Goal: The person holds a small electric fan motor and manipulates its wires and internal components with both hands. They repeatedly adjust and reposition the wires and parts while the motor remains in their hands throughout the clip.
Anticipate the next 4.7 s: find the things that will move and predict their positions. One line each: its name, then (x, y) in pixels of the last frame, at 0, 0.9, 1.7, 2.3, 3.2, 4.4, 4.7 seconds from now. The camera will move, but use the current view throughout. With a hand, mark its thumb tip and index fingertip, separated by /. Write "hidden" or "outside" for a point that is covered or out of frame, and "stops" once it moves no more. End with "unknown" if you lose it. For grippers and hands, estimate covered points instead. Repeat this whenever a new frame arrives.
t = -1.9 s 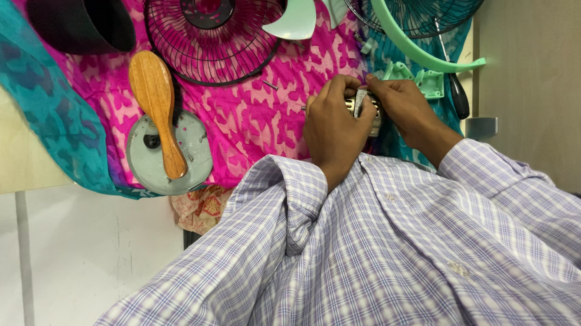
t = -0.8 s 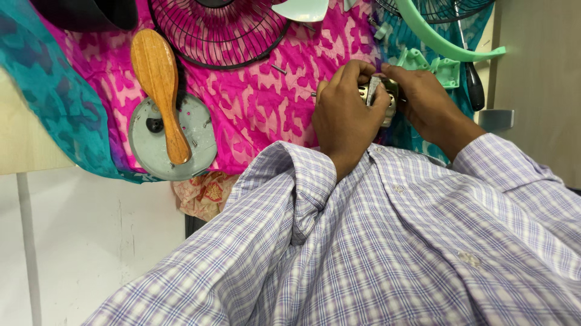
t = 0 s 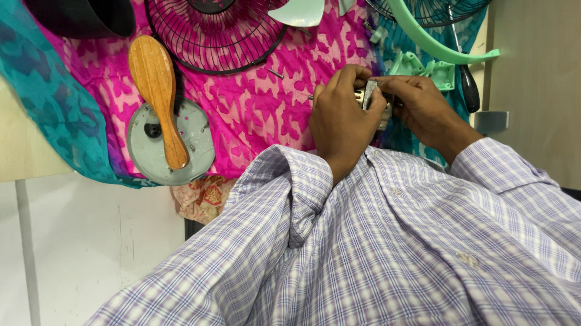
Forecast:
right hand: (383, 81)/(370, 87) (381, 73)/(369, 89) (381, 75)/(365, 85) (386, 79)/(366, 79) (388, 84)/(368, 80) (385, 80)/(369, 74) (382, 78)/(362, 81)

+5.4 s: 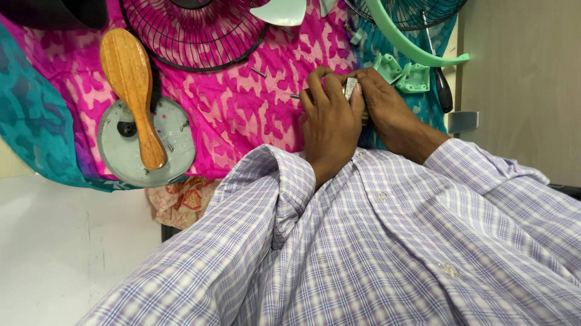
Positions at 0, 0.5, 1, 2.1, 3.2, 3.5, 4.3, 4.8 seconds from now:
left hand: (361, 91)/(336, 82) (363, 92)/(339, 83) (361, 90)/(338, 81) (357, 90)/(341, 76) (342, 110)/(342, 69) (345, 114)/(342, 72) stops
right hand: (360, 73)/(345, 83) (361, 78)/(348, 85) (364, 79)/(349, 83) (391, 62)/(357, 77) (360, 107)/(370, 66) (363, 97)/(369, 71) (360, 113)/(365, 74) (364, 114)/(366, 73)

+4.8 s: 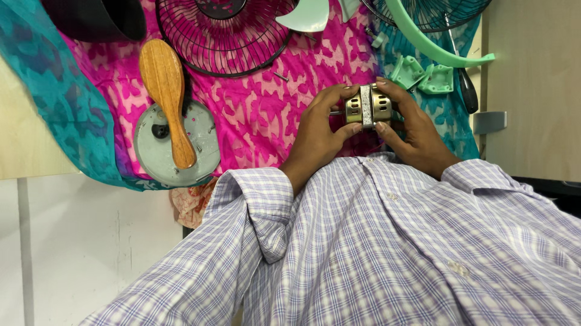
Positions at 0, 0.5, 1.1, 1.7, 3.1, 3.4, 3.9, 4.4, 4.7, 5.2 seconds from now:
small metal fan motor with wires: (367, 106) (366, 109) (364, 110) (360, 111) (363, 93) (357, 70) (362, 91) (366, 93) (363, 96) (353, 100)
left hand: (359, 129)/(355, 88) (359, 130)/(354, 91) (359, 131)/(354, 92) (361, 130)/(352, 93) (375, 116)/(348, 75) (357, 60)/(361, 75) (348, 68)/(370, 90) (338, 68)/(369, 104) (360, 124)/(341, 63) (345, 127)/(331, 78)
right hand: (378, 127)/(380, 86) (375, 117)/(379, 89) (377, 108)/(373, 85) (366, 98)/(374, 102) (431, 89)/(396, 106) (427, 86)/(401, 87) (354, 135)/(375, 59) (362, 129)/(379, 78) (365, 121)/(379, 70) (360, 128)/(370, 71)

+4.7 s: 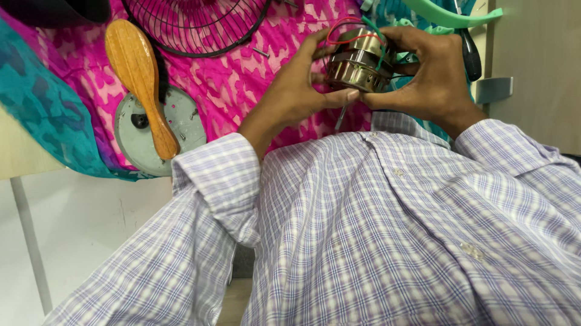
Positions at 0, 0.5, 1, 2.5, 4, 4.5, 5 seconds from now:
small metal fan motor with wires: (360, 62) (350, 68) (347, 69) (342, 74) (342, 74) (342, 74) (346, 80)
long thin metal bolt: (261, 52) (261, 52) (261, 52) hidden (301, 77) hidden hidden
left hand: (358, 94)/(335, 26) (342, 100)/(324, 46) (343, 98)/(329, 42) (266, 68)/(253, 56) (313, 78)/(306, 76) (325, 64)/(315, 65) (330, 67)/(331, 43)
right hand: (364, 91)/(378, 32) (357, 100)/(367, 33) (350, 98)/(369, 47) (399, 60)/(391, 45) (393, 56)/(398, 55) (392, 60)/(397, 58) (378, 43)/(378, 40)

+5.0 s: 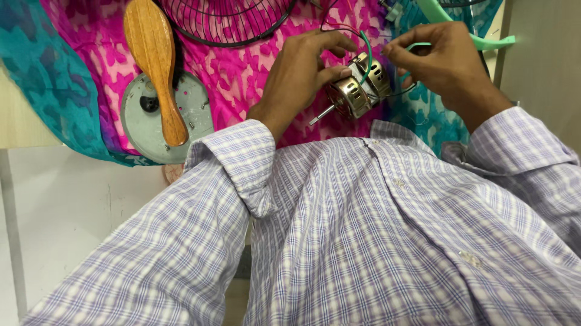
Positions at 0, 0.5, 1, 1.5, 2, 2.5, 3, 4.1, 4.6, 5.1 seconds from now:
small metal fan motor with wires: (360, 86) (362, 99) (361, 96) (361, 99) (361, 100) (363, 100) (360, 99) (357, 98) (355, 96) (361, 100)
left hand: (345, 73)/(349, 50) (343, 80)/(353, 65) (343, 77)/(351, 66) (342, 77)/(354, 63) (339, 75)/(353, 64) (340, 81)/(353, 68) (340, 80)/(354, 67) (338, 74)/(354, 62) (335, 75)/(349, 62) (346, 78)/(356, 67)
right hand: (393, 54)/(393, 51) (367, 70)/(376, 63) (370, 71)/(375, 70) (366, 65)/(364, 66) (369, 75)/(368, 67) (365, 70)/(363, 64) (361, 71)/(360, 66) (352, 63)/(345, 79) (361, 60)/(344, 76) (358, 62)/(349, 81)

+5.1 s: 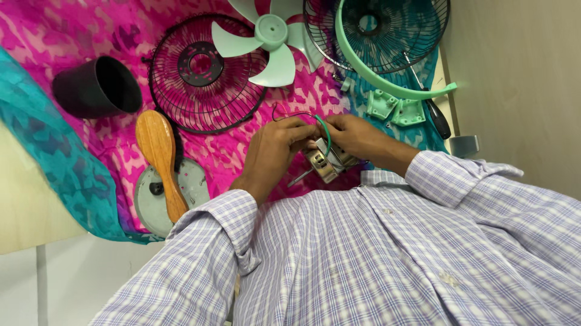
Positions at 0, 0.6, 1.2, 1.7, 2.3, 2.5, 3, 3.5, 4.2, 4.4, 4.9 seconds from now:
small metal fan motor with wires: (329, 158) (327, 153) (322, 147) stops
left hand: (311, 142)/(317, 133) (332, 154)/(309, 134) (341, 154)/(306, 122) (342, 157)/(310, 134) (339, 154)/(307, 135) stops
right hand: (321, 126)/(318, 141) (323, 128)/(319, 139) (331, 128)/(324, 134) (322, 127)/(329, 123) (335, 133)/(338, 131) (327, 131)/(328, 125) (331, 134)/(334, 127) (330, 129)/(334, 131) (342, 129)/(341, 122) (339, 119)/(335, 111) (338, 123)/(337, 124)

